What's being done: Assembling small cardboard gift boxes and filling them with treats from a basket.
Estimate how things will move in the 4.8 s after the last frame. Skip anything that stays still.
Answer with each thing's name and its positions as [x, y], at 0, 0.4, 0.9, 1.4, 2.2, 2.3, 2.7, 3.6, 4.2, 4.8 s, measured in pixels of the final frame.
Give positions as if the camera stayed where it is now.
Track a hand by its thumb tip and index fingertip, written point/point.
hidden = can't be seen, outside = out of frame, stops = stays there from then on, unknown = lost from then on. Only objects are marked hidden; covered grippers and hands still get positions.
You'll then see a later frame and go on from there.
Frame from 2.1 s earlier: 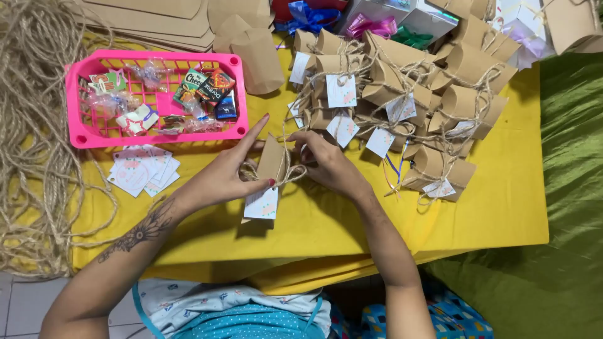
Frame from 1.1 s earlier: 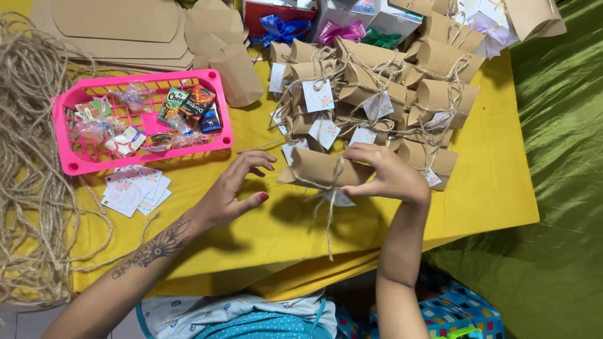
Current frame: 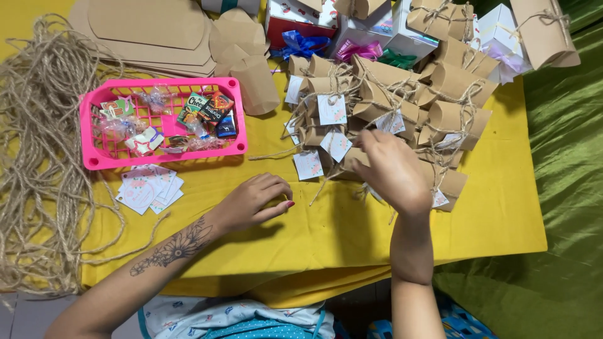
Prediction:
kraft pillow box tied with twine and tag: [356, 164] [374, 163] stops
small plain kraft pillow box: [255, 85] [252, 83] [275, 89] [275, 133] [294, 150] [292, 152] [295, 154] [275, 166] [279, 167] [278, 172]
left hand: [289, 202]/[286, 199] [280, 193]/[274, 193] [273, 177]/[266, 156] [263, 159]/[265, 131] [272, 174]/[285, 146] [274, 175]/[284, 148] [282, 182]/[282, 145] [281, 175]/[280, 148] [281, 185]/[272, 137] [278, 190]/[279, 156]
right hand: [354, 165]/[364, 150] [270, 109]/[272, 73] [284, 116]/[282, 82] [292, 153]/[300, 126] [274, 171]/[296, 133] [283, 165]/[297, 131] [272, 176]/[293, 132] [269, 184]/[281, 153] [274, 186]/[297, 148] [273, 196]/[290, 157]

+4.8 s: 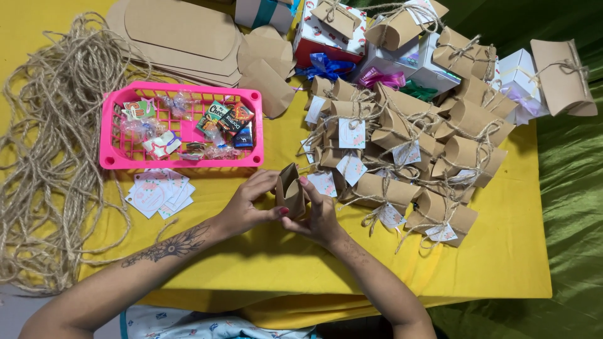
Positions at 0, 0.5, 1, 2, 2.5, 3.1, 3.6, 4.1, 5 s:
left hand: [290, 211]/[293, 176] [290, 218]/[289, 165] [285, 207]/[271, 168] [290, 205]/[287, 176] [291, 210]/[293, 170] [289, 205]/[296, 154] [287, 192]/[298, 163] [286, 213]/[295, 156] [289, 210]/[287, 161]
right hand: [281, 214]/[303, 177] [275, 220]/[293, 187] [283, 214]/[306, 173] [280, 213]/[300, 172] [293, 214]/[307, 168] [291, 200]/[310, 164] [277, 204]/[294, 163] [276, 201]/[298, 162] [276, 203]/[291, 167]

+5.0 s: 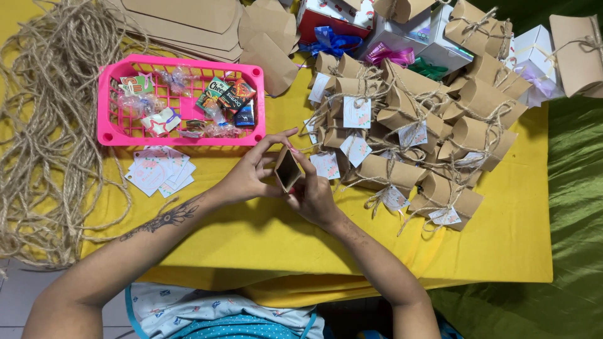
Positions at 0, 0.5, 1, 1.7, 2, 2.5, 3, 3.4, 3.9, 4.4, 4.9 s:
small plain kraft pillow box: [288, 169] [285, 159] [285, 167] [287, 176] [289, 175] [268, 198] [265, 204] [269, 200] [281, 175] [284, 171] [283, 169]
candy in clear wrapper: [221, 131] [221, 131] [221, 131] [221, 131] [221, 131] [211, 132] [214, 128] [231, 121] [311, 146] [329, 161] [320, 175]
left hand: [292, 195]/[291, 144] [290, 188]/[295, 144] [286, 192]/[294, 147] [286, 197]/[293, 161] [299, 201]/[302, 166] [276, 229]/[283, 177] [272, 236]/[285, 180] [277, 229]/[286, 180] [290, 199]/[283, 157] [292, 193]/[285, 152] [288, 189]/[283, 152]
right hand: [279, 187]/[295, 150] [291, 182]/[303, 152] [284, 187]/[292, 168] [281, 195]/[298, 177] [320, 166]/[310, 149] [220, 136]/[207, 133] [233, 139]/[221, 128] [235, 137]/[230, 111] [305, 159]/[316, 140] [320, 165]/[333, 155] [322, 169]/[331, 176]

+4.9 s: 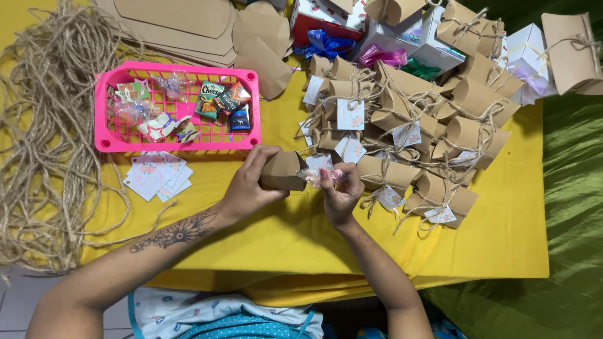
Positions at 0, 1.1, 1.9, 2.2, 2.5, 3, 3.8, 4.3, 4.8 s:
candy in clear wrapper: [320, 176] [312, 168] [305, 169] [298, 172] [299, 172] [301, 171] [302, 176] hidden hidden
right hand: [321, 170]/[331, 177] [306, 172]/[318, 156] [304, 173]/[319, 160] [297, 193]/[308, 177] [302, 180]/[308, 166] [301, 180]/[307, 163] [288, 190]/[301, 175] [285, 189]/[299, 169] [287, 185]/[310, 158]

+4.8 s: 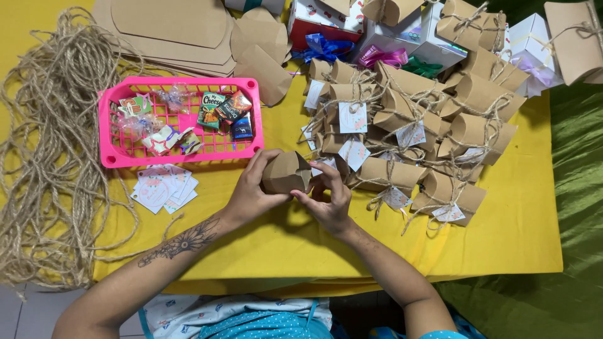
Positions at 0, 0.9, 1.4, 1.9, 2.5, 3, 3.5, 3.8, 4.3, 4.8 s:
small plain kraft pillow box: [286, 173] [291, 178] [291, 173] [293, 181] [300, 178] [302, 175] [293, 182] [296, 173] [296, 174] [303, 172]
left hand: [293, 195]/[284, 155] [300, 201]/[295, 151] [286, 180]/[295, 155] [281, 171]/[297, 169] [290, 177]/[300, 162] [286, 177]/[293, 161] [285, 174]/[290, 165] [286, 183]/[275, 170] [292, 185]/[282, 167] [291, 186]/[296, 157]
right hand: [292, 189]/[313, 162] [295, 196]/[313, 174] [299, 179]/[301, 161] [292, 186]/[294, 165] [289, 185]/[301, 170] [296, 179]/[308, 167] [292, 184]/[297, 173] [295, 192]/[298, 151] [301, 183]/[299, 154] [308, 176]/[306, 150]

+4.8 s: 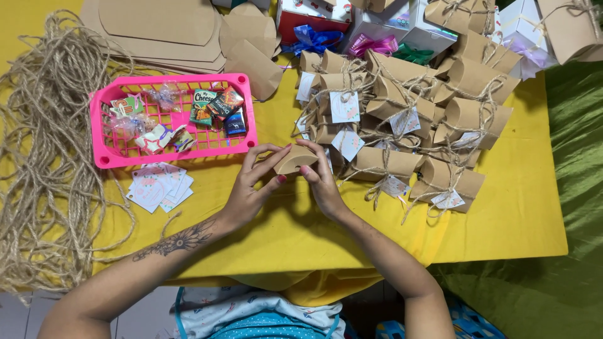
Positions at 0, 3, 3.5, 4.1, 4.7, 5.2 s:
small plain kraft pillow box: [295, 160] [272, 216] stops
strand of jute twine: hidden [300, 98] [458, 118] [362, 132] [375, 99] [366, 123]
right hand: [303, 166]/[300, 141] [361, 108]/[339, 110] [567, 111]/[536, 94] [399, 136]/[398, 138] [394, 141]/[458, 94] [442, 156]/[449, 130]

